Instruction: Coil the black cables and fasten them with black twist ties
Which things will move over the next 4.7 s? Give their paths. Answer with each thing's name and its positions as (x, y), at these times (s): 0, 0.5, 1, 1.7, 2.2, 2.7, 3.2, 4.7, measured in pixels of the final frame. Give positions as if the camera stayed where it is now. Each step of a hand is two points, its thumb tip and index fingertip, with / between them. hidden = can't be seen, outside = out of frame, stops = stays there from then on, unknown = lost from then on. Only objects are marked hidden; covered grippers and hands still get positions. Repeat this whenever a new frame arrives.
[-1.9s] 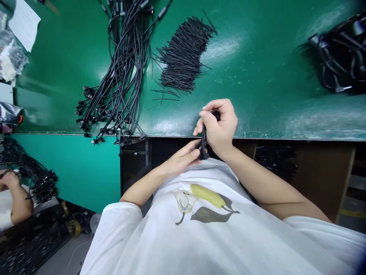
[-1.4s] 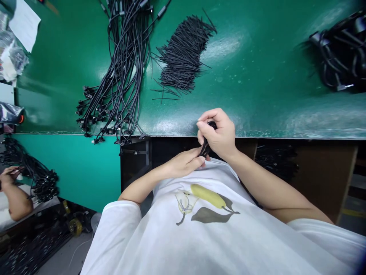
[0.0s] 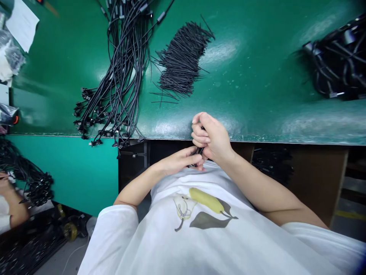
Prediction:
black cable with connectors: (200, 149) (191, 138) (166, 112) (164, 128) (155, 165) (164, 174) (171, 164) (173, 152)
black twist tie: hidden hidden (201, 68) (178, 126) hidden hidden hidden hidden
left hand: (205, 157)/(203, 159) (199, 141)/(203, 150) (179, 125)/(184, 129) (183, 129)/(189, 129) (185, 143)/(184, 156) (192, 155)/(189, 157) (193, 145)/(193, 153) (193, 159)/(199, 163)
right hand: (201, 111)/(196, 122) (202, 105)/(196, 120) (200, 73)/(202, 76) (193, 134)/(192, 138) (187, 150)/(190, 150) (194, 160)/(185, 151) (196, 147)/(203, 149) (187, 139)/(199, 147)

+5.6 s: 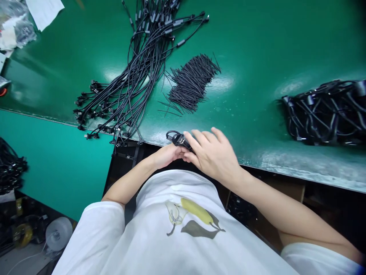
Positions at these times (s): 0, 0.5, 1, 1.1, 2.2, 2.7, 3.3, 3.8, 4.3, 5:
black cable with connectors: (182, 142) (265, 112) hidden hidden (275, 113) stops
black cable with connectors: hidden hidden hidden hidden outside (166, 109) (163, 138) (183, 131) (170, 132) (186, 139)
left hand: (188, 141)/(190, 155) (137, 119)/(133, 109) (126, 105)/(124, 101) (129, 102)/(127, 100) (98, 102)/(105, 107) (122, 134)/(136, 128) (160, 139)/(169, 135) (164, 146)/(168, 154) (160, 126)/(171, 128) (183, 145)/(180, 151)
right hand: (184, 152)/(187, 135) (263, 117)/(269, 121) unknown

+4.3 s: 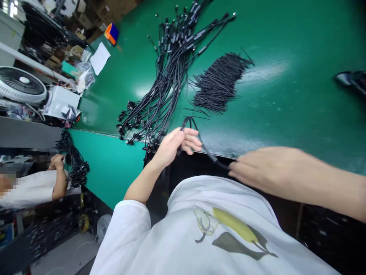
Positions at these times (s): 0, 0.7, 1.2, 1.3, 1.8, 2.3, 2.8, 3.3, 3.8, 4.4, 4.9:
black cable with connectors: (196, 135) (214, 141) (214, 164) (215, 163) (215, 168) (207, 149) (201, 135) (199, 135) (208, 139) (219, 151) (215, 158)
black twist tie: hidden hidden hidden hidden hidden hidden hidden (243, 94) (203, 144) hidden hidden
left hand: (185, 130)/(196, 132) (211, 147)/(210, 154) (222, 168)/(220, 168) (228, 171)/(225, 172) (222, 162)/(231, 170) (219, 156)/(219, 161) (201, 139)/(205, 148) (198, 138)/(205, 144) (208, 143)/(218, 139) (219, 155)/(231, 150) (224, 162)/(218, 163)
right hand: (233, 167)/(244, 172) (229, 125)/(223, 137) (215, 136)/(212, 139) (219, 133)/(215, 144) (221, 127)/(223, 143) (218, 120)/(222, 137) (230, 90)/(232, 91) (247, 86)/(249, 92) (215, 149)/(213, 152) (214, 164)/(217, 161) (220, 164)/(224, 161)

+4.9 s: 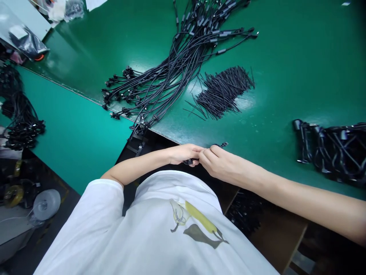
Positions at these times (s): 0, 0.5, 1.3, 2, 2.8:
black cable with connectors: (204, 154) (201, 136) (217, 138) (205, 153) (203, 133)
black twist tie: hidden hidden (215, 142) (203, 150) hidden
left hand: (211, 159)/(205, 159) (202, 137)/(207, 137) (209, 156)/(215, 156) (199, 131)/(200, 144) (206, 133)/(206, 119)
right hand: (208, 160)/(208, 159) (206, 138)/(205, 147) (221, 142)/(218, 150) (213, 151)/(211, 156) (199, 143)/(203, 133)

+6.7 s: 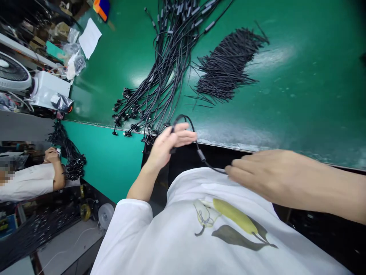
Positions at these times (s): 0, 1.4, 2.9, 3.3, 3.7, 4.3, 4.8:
black cable with connectors: (194, 139) (220, 155) (199, 133) (203, 137) (214, 138) (216, 148) (222, 144)
left hand: (176, 133)/(185, 127) (224, 159)/(215, 164) (196, 132)/(206, 133) (204, 139)/(208, 137) (218, 145)/(215, 139) (223, 164)/(226, 157) (226, 151)/(230, 154)
right hand: (238, 169)/(242, 177) (219, 132)/(211, 145) (206, 148)/(199, 143) (205, 150)/(203, 148) (210, 137)/(228, 123) (209, 140)/(207, 146) (216, 125)/(215, 139)

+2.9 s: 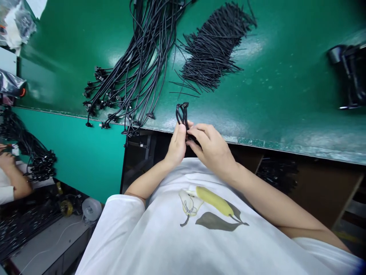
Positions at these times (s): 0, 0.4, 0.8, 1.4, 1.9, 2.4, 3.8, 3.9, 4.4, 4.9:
black cable with connectors: (184, 125) (189, 129) (200, 130) (201, 141) (207, 137) (205, 137) (206, 138) (205, 140) (207, 133) (210, 129)
left hand: (182, 123)/(192, 124) (190, 131)/(193, 128) (203, 138)/(200, 131) (207, 158)/(210, 150) (211, 144)/(214, 146) (208, 149)/(212, 147) (215, 158)/(209, 150) (210, 147)/(211, 151) (205, 128)/(209, 147) (210, 133)/(211, 142)
right hand: (191, 140)/(185, 135) (191, 144)/(188, 141) (197, 131)/(214, 114) (195, 133)/(193, 139) (202, 117)/(201, 131) (196, 123)/(199, 134) (198, 122)/(200, 133) (197, 121)/(200, 134) (201, 119)/(204, 126) (206, 105)/(208, 127)

